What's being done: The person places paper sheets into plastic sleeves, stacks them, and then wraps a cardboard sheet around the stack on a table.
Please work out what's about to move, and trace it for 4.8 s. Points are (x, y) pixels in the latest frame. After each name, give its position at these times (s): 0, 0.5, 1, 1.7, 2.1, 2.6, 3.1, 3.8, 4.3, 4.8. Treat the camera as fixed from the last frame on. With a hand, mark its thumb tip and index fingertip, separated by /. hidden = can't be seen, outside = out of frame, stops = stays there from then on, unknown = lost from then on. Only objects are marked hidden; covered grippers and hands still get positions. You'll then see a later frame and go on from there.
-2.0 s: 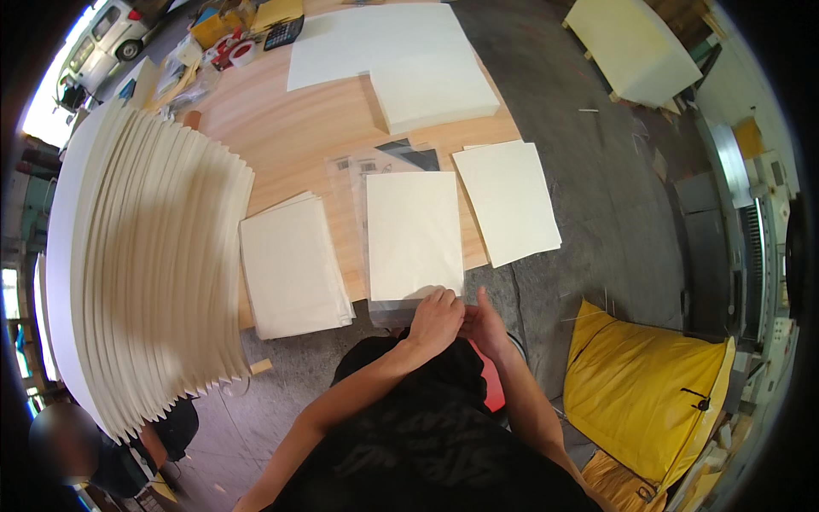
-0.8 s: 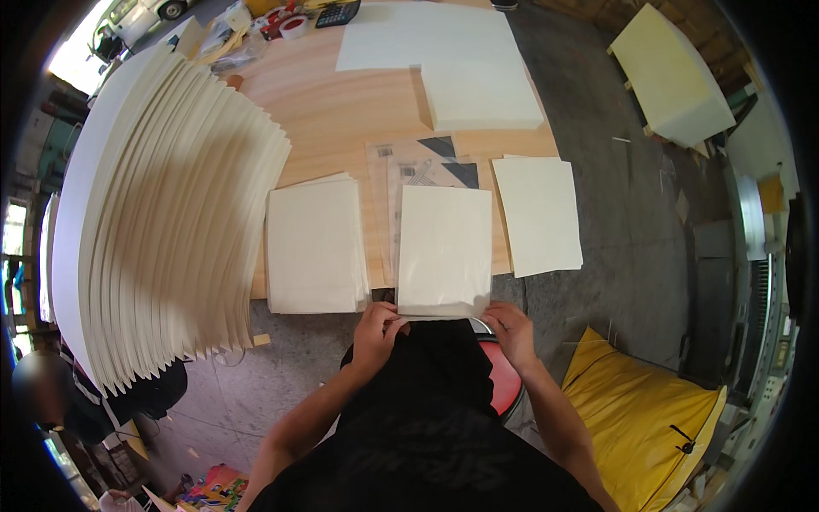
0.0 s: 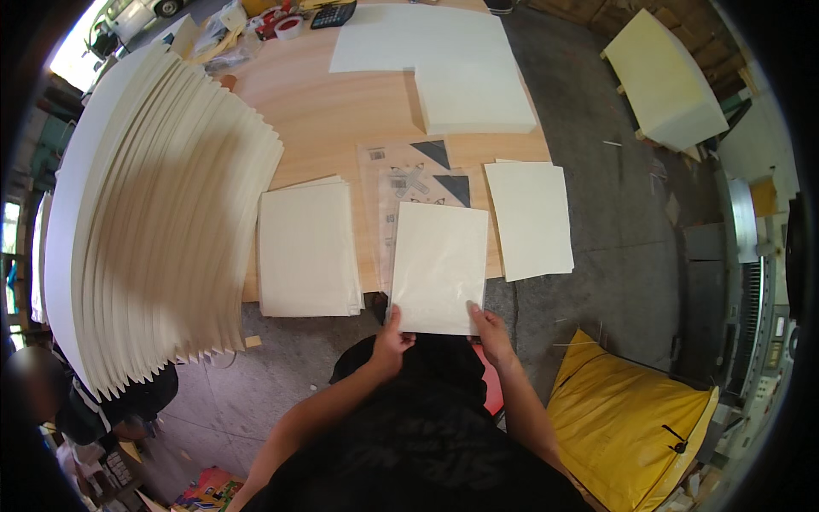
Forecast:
paper pack in clear sleeve: (439, 268) (396, 249) (310, 247) stops
cream paper sheets: (530, 219) (530, 219) (530, 219) (537, 213) (491, 302) (471, 307) (465, 305) (460, 299) (470, 300) (457, 309)
clear printed plastic sleeve: hidden hidden (427, 239) (413, 210) (407, 205) (413, 203) (416, 199) (410, 208) (410, 206) (416, 210)
left hand: (396, 306)/(410, 317) (332, 321)/(334, 315) (270, 307)/(259, 299) (412, 261)/(412, 234) (416, 253)/(410, 232) (397, 258)/(395, 223) (397, 265)/(409, 259) (405, 286)/(415, 283) (400, 282)/(408, 275) (443, 307)/(454, 296)
right hand: (473, 306)/(463, 316) (430, 307)/(428, 309) (453, 299)/(450, 302) (561, 250)/(548, 252) (538, 333)/(529, 322) (507, 347)/(494, 338) (494, 351)/(484, 337) (487, 351)/(481, 338) (496, 351)/(492, 339) (478, 357)/(469, 348)

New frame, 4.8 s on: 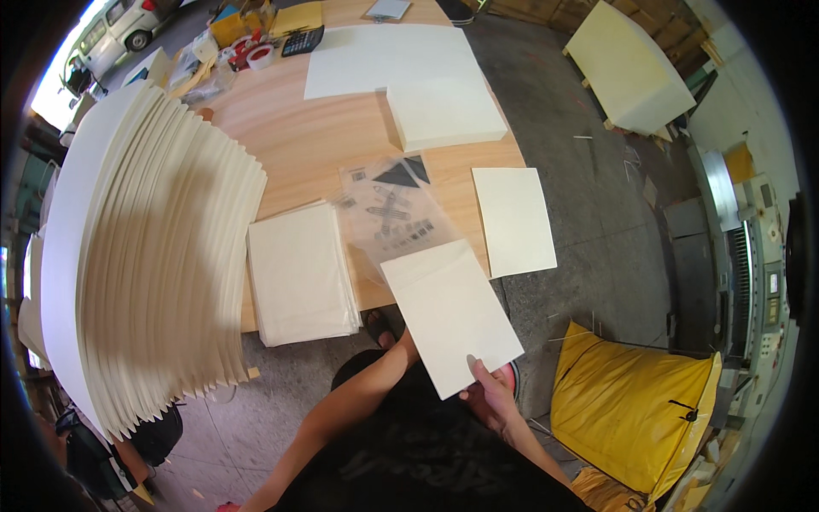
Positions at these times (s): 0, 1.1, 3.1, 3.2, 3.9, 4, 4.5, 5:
cream paper sheets: (452, 315) (431, 284) (418, 249) (417, 250) (425, 273) (424, 274) (418, 276) (430, 285)
clear printed plastic sleeve: (401, 227) (417, 247) (419, 258) (418, 259) (424, 273) (424, 273) (419, 276) (432, 285)
left hand: (437, 316)/(446, 304) (414, 329)/(419, 320) (367, 365)/(370, 344) (380, 353)/(386, 331) (388, 335)/(384, 337) (389, 331)/(387, 333) (441, 328)/(450, 334) (407, 336)/(408, 332)
right hand: (478, 358)/(468, 352) (445, 332)/(431, 335) (471, 316)/(468, 293) (468, 316)/(462, 293) (474, 314)/(477, 318) (474, 312)/(476, 316) (452, 306)/(448, 310) (472, 317)/(461, 327)

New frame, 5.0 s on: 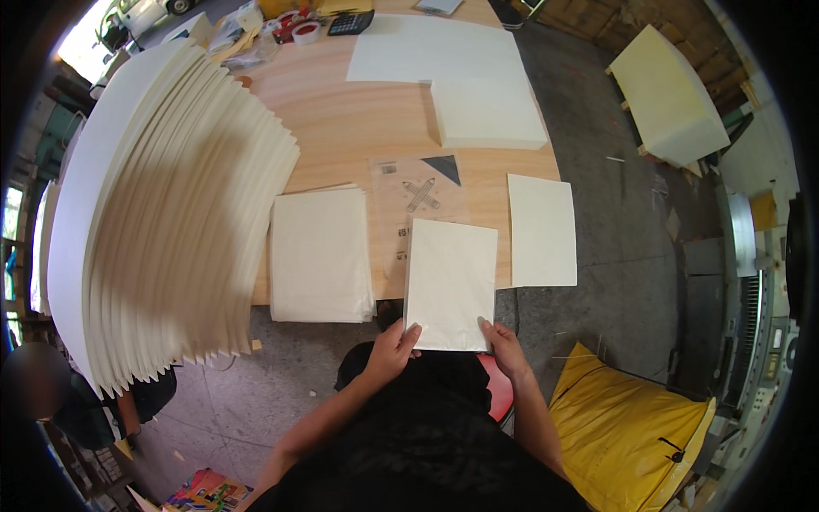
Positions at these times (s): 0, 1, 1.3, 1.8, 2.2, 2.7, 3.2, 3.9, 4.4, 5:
cream paper sheets: (450, 284) (318, 251) stops
cream paper sheets: (543, 230) (542, 234) (540, 268) (488, 339) (468, 318) (470, 320) (474, 318) (458, 321) (454, 296) (455, 249)
clear printed plastic sleeve: (417, 207) (457, 225) (444, 221) (444, 211) (441, 210) (441, 211) (438, 211) (428, 223) (446, 242) (452, 258)
left hand: (419, 331)/(420, 327) (410, 277)/(415, 259) (409, 275)/(413, 250) (423, 250)/(421, 233) (403, 251)/(403, 226) (406, 278)/(418, 271) (407, 276)/(414, 269) (435, 296)/(438, 290) (431, 323)/(440, 318) (425, 328)/(432, 328)
right hand: (486, 322)/(473, 330) (549, 274)/(544, 279) (548, 312)/(542, 308) (533, 358)/(526, 345) (505, 351)/(495, 341) (503, 355)/(500, 339) (506, 357)/(502, 342) (482, 362)/(480, 353) (473, 339)/(465, 334) (458, 305)/(444, 309)

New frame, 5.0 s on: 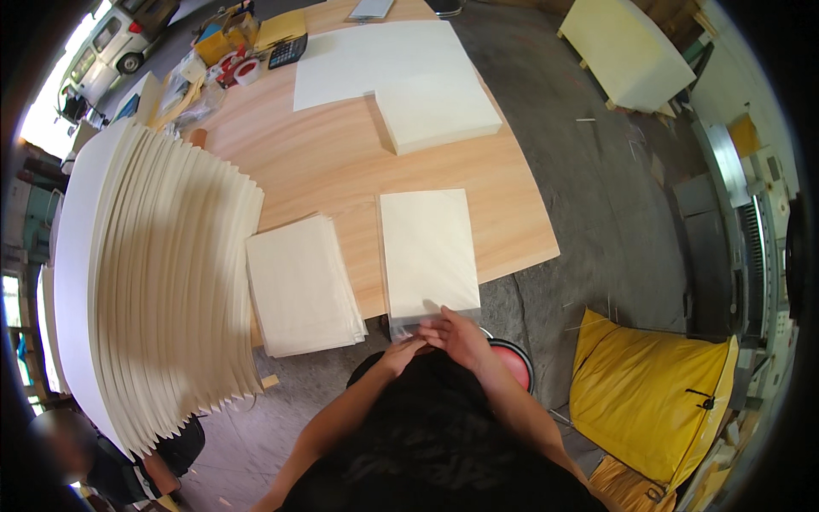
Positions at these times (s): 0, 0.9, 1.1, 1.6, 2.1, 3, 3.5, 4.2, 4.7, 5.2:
cream paper sheets: (429, 252) (424, 251) (423, 251) (427, 256) (426, 257) (435, 268) (454, 271) hidden hidden hidden
clear printed plastic sleeve: (430, 261) (425, 262) (424, 260) (429, 265) (428, 267) (435, 268) (454, 271) hidden hidden hidden
stack of sleeved paper packs: (305, 285) (305, 285) (305, 285) (305, 285) (305, 285) (305, 285) (305, 285) (302, 290) (375, 274) (401, 266)
left hand: (421, 334)/(429, 332) (433, 371)/(433, 375) (454, 328)/(450, 323) (476, 335)/(473, 328) (332, 404)/(338, 397) (399, 324)/(402, 330) (418, 317)/(434, 323) (273, 321)/(262, 314) (368, 315)/(364, 310) (358, 274)/(332, 226)
right hand: (444, 307)/(432, 313) (480, 309)/(468, 321) (488, 306)/(469, 320) (476, 301)/(462, 317) (497, 303)/(503, 292) (485, 304)/(488, 306) (491, 308)/(481, 318) (351, 326)/(361, 296) (414, 292)/(427, 276) (458, 295)/(459, 241)

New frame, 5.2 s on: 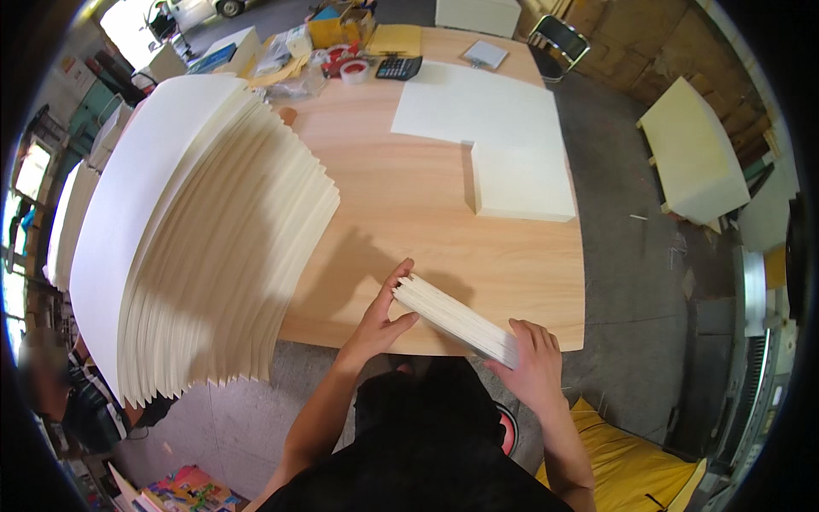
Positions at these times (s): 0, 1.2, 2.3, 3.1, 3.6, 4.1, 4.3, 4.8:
stack of sleeved paper packs: (457, 323) (471, 328) (463, 323) (498, 260) (499, 283) (548, 295) (590, 324) (617, 270)
left hand: (416, 316)/(410, 265) (424, 320)/(415, 272) (419, 280)/(427, 301) (435, 248)/(450, 213) (458, 278)/(462, 248) (504, 280)/(507, 274) (554, 314)/(551, 310) (607, 264)/(601, 258)
right hand: (495, 364)/(515, 321) (500, 366)/(534, 324) (515, 338)/(513, 328) (531, 309)/(542, 280) (524, 321)/(536, 303) (597, 321)/(582, 298) (633, 336)/(608, 327) (639, 333)/(624, 340)

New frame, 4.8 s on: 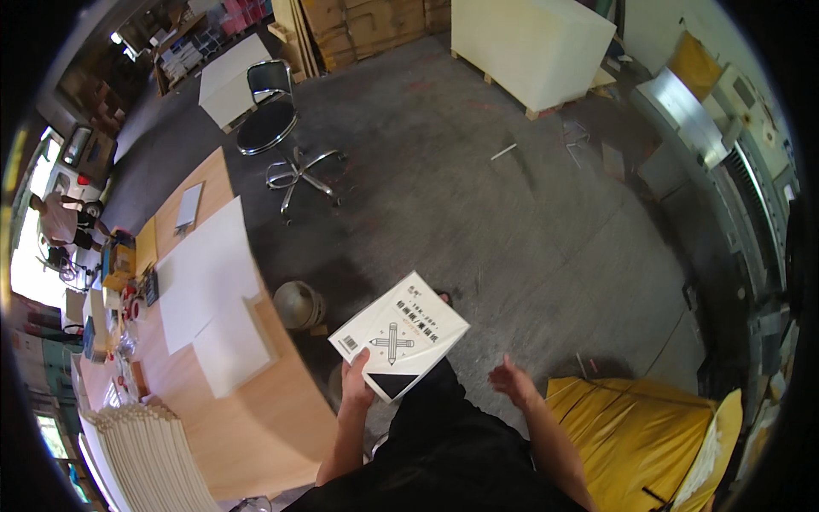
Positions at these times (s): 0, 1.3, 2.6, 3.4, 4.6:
stack of sleeved paper packs: (399, 335) (624, 141) (663, 172) hidden hidden
left hand: (366, 351)/(368, 339) (482, 156)/(477, 165) (606, 64)/(604, 68) (645, 49)/(645, 52) outside
right hand: (507, 356)/(495, 369) (631, 145)/(631, 149) (665, 180)/(660, 184) (666, 94)/(665, 97) (635, 54)/(635, 57)

